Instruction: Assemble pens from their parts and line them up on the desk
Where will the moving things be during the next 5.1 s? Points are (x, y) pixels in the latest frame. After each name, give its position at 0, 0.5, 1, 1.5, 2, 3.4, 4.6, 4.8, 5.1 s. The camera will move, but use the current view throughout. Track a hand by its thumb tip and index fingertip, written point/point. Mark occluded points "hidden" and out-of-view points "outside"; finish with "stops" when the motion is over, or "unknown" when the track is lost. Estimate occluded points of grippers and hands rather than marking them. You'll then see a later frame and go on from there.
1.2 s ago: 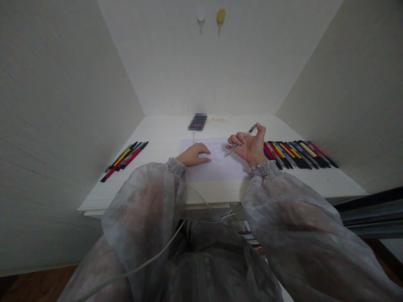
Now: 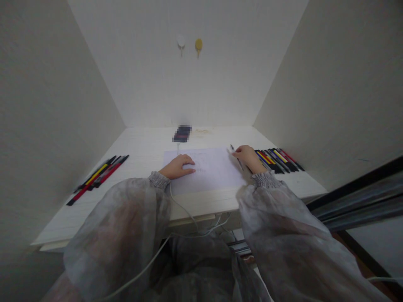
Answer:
red pen barrel: (109, 174) (109, 174) (109, 174) (109, 174) (109, 174) hidden (198, 153) (195, 158) (195, 156)
black pen grip tip: (124, 159) (124, 159) (124, 159) (124, 159) (124, 159) hidden (181, 145) stops
right hand: (234, 154)/(236, 155) (239, 158)/(242, 157) (240, 159)/(244, 156) (238, 155)/(244, 155) (199, 148)/(204, 150) (193, 159)/(199, 164) (201, 153)/(198, 158) (199, 157)/(197, 161) (197, 156)/(198, 160)

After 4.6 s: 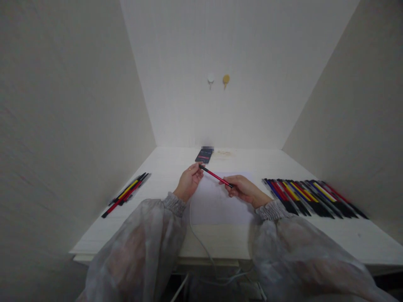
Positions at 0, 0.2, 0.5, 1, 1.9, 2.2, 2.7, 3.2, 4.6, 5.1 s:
red pen barrel: (220, 180) (218, 184) (218, 182) (219, 182) (219, 182) (220, 178) (220, 179) (221, 181) (239, 183) hidden
black pen grip tip: (204, 169) (203, 171) (202, 171) (203, 171) (203, 172) (202, 170) (202, 170) (203, 171) (202, 174) (209, 176)
thin ink refill: hidden hidden hidden hidden hidden hidden hidden hidden (211, 181) (223, 191)
left hand: (199, 166)/(201, 163) (198, 167)/(200, 166) (197, 166)/(198, 166) (197, 167)/(197, 167) (197, 167)/(198, 167) (197, 166)/(198, 168) (196, 166)/(197, 168) (197, 166)/(197, 168) (198, 168)/(197, 171) (207, 170)/(205, 174)
right hand: (224, 179)/(221, 184) (221, 184)/(219, 188) (220, 182)/(220, 186) (220, 180)/(220, 186) (221, 178)/(219, 186) (224, 175)/(222, 180) (224, 175)/(221, 180) (222, 178)/(221, 182) (240, 186)/(242, 187) (217, 183)/(217, 188)

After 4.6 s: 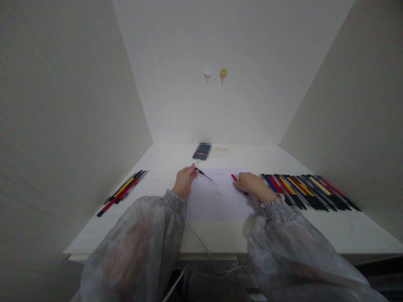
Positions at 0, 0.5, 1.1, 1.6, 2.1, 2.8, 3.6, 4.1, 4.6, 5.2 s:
red pen barrel: (236, 180) hidden hidden hidden hidden (236, 175) (248, 170) (246, 178) (247, 179) (248, 181)
black pen grip tip: (200, 171) (207, 173) (206, 186) (203, 187) stops
thin ink refill: (208, 178) (220, 188) (226, 188) (221, 191) (228, 192) stops
small metal spring: hidden hidden hidden (212, 177) (212, 185) stops
left hand: (196, 165)/(195, 168) (205, 166)/(203, 171) (211, 177)/(207, 177) (212, 171)/(209, 180) (215, 179)/(209, 184) (210, 177)/(207, 180) (208, 179)/(204, 179) (207, 180)/(204, 178) stops
right hand: (238, 182)/(240, 183) (214, 180)/(215, 185) (220, 180)/(221, 183) (213, 180)/(214, 184) (222, 179)/(223, 178) (240, 179)/(241, 177) (255, 170)/(252, 170) (247, 178)/(248, 176) (239, 179)/(237, 180) (249, 174)/(251, 174)

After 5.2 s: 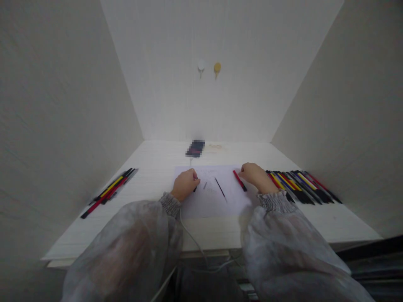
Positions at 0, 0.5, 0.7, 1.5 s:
black pen grip tip: (195, 189) (194, 189) (194, 189) (196, 176)
right hand: (241, 173)/(242, 173) (237, 179)/(240, 178) (240, 181)/(242, 179) (223, 176)/(224, 179)

